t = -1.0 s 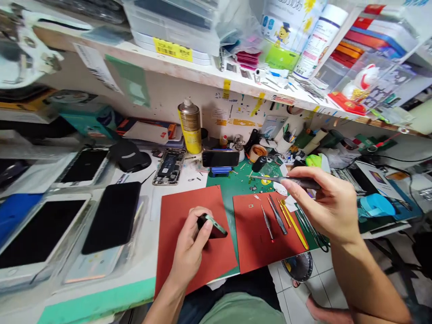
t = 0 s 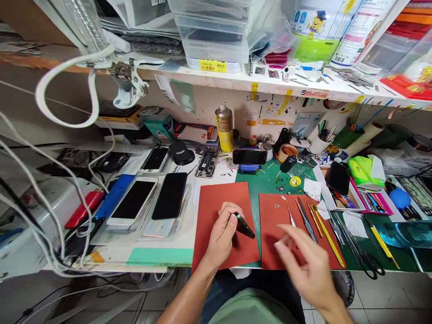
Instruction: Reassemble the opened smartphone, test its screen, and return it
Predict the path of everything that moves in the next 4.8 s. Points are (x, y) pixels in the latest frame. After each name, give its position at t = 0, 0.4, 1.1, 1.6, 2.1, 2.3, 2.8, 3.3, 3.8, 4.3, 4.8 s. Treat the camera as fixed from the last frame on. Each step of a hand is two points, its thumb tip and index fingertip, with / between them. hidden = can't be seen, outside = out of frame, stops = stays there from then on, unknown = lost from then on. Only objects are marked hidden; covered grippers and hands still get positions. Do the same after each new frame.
green-edged smartphone with portrait wallpaper: (243, 225) (239, 221) (225, 234) (230, 246) (241, 251) (242, 251) (249, 260) (250, 261) (254, 262) (248, 240) (239, 226)
left hand: (233, 215)/(241, 221) (216, 211)/(224, 203) (196, 215)/(213, 197) (205, 221)/(225, 207) (217, 225)/(233, 212) (216, 226)/(234, 212) (228, 230)/(246, 217) (234, 227)/(255, 217) (241, 225)/(261, 220) (236, 213)/(248, 201) (223, 200)/(236, 191)
right hand: (283, 242)/(281, 227) (254, 229)/(246, 223) (247, 248)/(241, 241) (249, 256)/(247, 269) (254, 244)/(257, 230) (253, 239)/(253, 221) (256, 227)/(248, 222) (254, 225)/(255, 229) (244, 225)/(258, 227) (237, 241)/(258, 215) (238, 269)/(256, 234)

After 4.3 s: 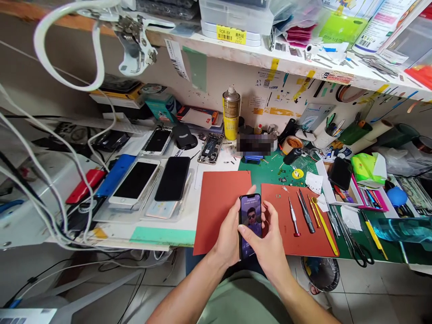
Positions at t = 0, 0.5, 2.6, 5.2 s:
green-edged smartphone with portrait wallpaper: (250, 225) (242, 211) (357, 262) (355, 270)
left hand: (240, 199)/(252, 189) (228, 185)/(240, 178) (289, 247)/(281, 241) unknown
right hand: (240, 225)/(260, 203) (240, 250)/(257, 220) (367, 287)/(347, 267) (390, 304)/(341, 274)

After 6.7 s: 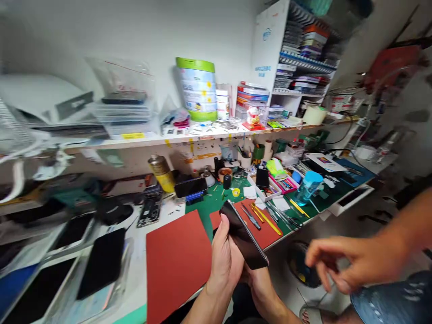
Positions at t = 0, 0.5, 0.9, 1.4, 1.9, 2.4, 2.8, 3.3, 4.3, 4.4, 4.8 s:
green-edged smartphone with portrait wallpaper: (224, 250) (212, 258) (220, 245) (210, 236) stops
black smartphone with silver edge: (244, 235) (177, 252) (165, 272) (180, 262) (180, 265) (177, 262) (178, 263) (178, 265) (171, 261) stops
left hand: (227, 211)/(235, 211) (163, 241)/(172, 231) (161, 263)/(167, 253) (176, 247)/(178, 245) (179, 247)/(183, 241) (177, 249)/(176, 247) (177, 249)/(176, 247) (176, 252)/(176, 252) (170, 244)/(172, 244) stops
right hand: (241, 255)/(234, 255) (229, 263)/(222, 272) (239, 250)/(236, 257) (235, 217)/(235, 220) (233, 211)/(230, 209) (193, 244)/(199, 245) (192, 246)/(196, 249) (191, 248)/(193, 250) (184, 245)/(185, 244) (184, 246)/(185, 243) (184, 241)/(187, 238)

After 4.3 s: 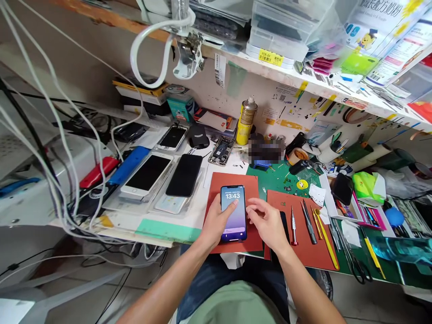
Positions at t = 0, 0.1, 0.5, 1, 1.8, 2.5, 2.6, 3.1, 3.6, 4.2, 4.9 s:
black smartphone with silver edge: (234, 213) (234, 213) (234, 212) (226, 204) stops
dark green SIM tray: (283, 203) (283, 203) (283, 203) (283, 203) (285, 201) (264, 215) (262, 216) (245, 218) (240, 222) (250, 226) (259, 224)
silver SIM tray: (247, 211) (247, 210) (247, 206) (252, 208) (252, 192) stops
small white SIM card: hidden hidden (247, 208) (250, 210) (253, 212) (254, 213) (254, 213) (254, 213) (255, 219) (261, 232) (260, 223)
left hand: (239, 199)/(234, 195) (240, 199)/(235, 196) (239, 197)/(234, 194) (231, 191)/(225, 182) (228, 193)/(218, 183) (261, 215)/(261, 217) (263, 216)/(262, 219) (248, 210)/(245, 217) (245, 218)/(238, 224) (254, 225)/(252, 223) (259, 229)/(260, 227)
right hand: (248, 208)/(245, 204) (248, 209)/(246, 203) (249, 204)/(248, 200) (258, 213)/(249, 212) (288, 203)/(284, 204) (266, 214)/(261, 217) (264, 215)/(258, 218) (260, 214)/(253, 215) (254, 215)/(250, 216) (263, 231)/(260, 231) (262, 224)/(260, 223)

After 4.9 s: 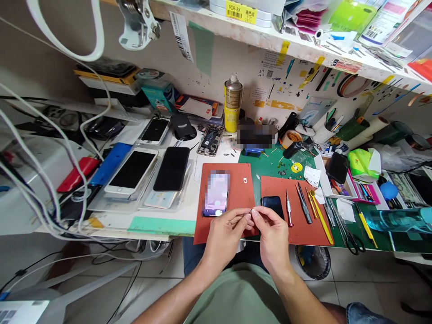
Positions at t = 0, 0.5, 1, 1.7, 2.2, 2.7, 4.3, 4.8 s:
green-edged smartphone with portrait wallpaper: (273, 209) (273, 209) (273, 209) (287, 224) (286, 229) (291, 222) (290, 220) (293, 217)
dark green SIM tray: (250, 212) (249, 211) (250, 209) (306, 241) (317, 242) (326, 239) (319, 222) (317, 212)
left hand: (251, 216)/(252, 214) (248, 215)/(253, 212) (248, 213)/(252, 211) (265, 224)/(286, 227) (278, 218)/(281, 220) (256, 222)/(275, 215) (282, 232)/(265, 203) (286, 229)/(267, 201)
right hand: (253, 211)/(252, 210) (251, 211)/(252, 210) (251, 210)/(251, 209) (309, 240)/(301, 238) (319, 247)/(310, 241) (324, 245)/(318, 238) (312, 226)/(311, 215) (311, 220)/(301, 210)

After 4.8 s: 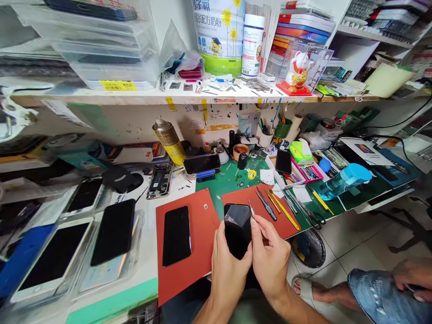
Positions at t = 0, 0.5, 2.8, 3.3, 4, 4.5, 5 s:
black smartphone with silver edge: (176, 236) (176, 236) (176, 236) (176, 236) (176, 236) (182, 233) (185, 245)
silver SIM tray: (205, 206) (205, 206) (205, 206) (205, 206) (205, 206) (200, 216) (195, 243)
right hand: (256, 224)/(250, 218) (251, 221)/(245, 219) outside/(431, 264) unknown

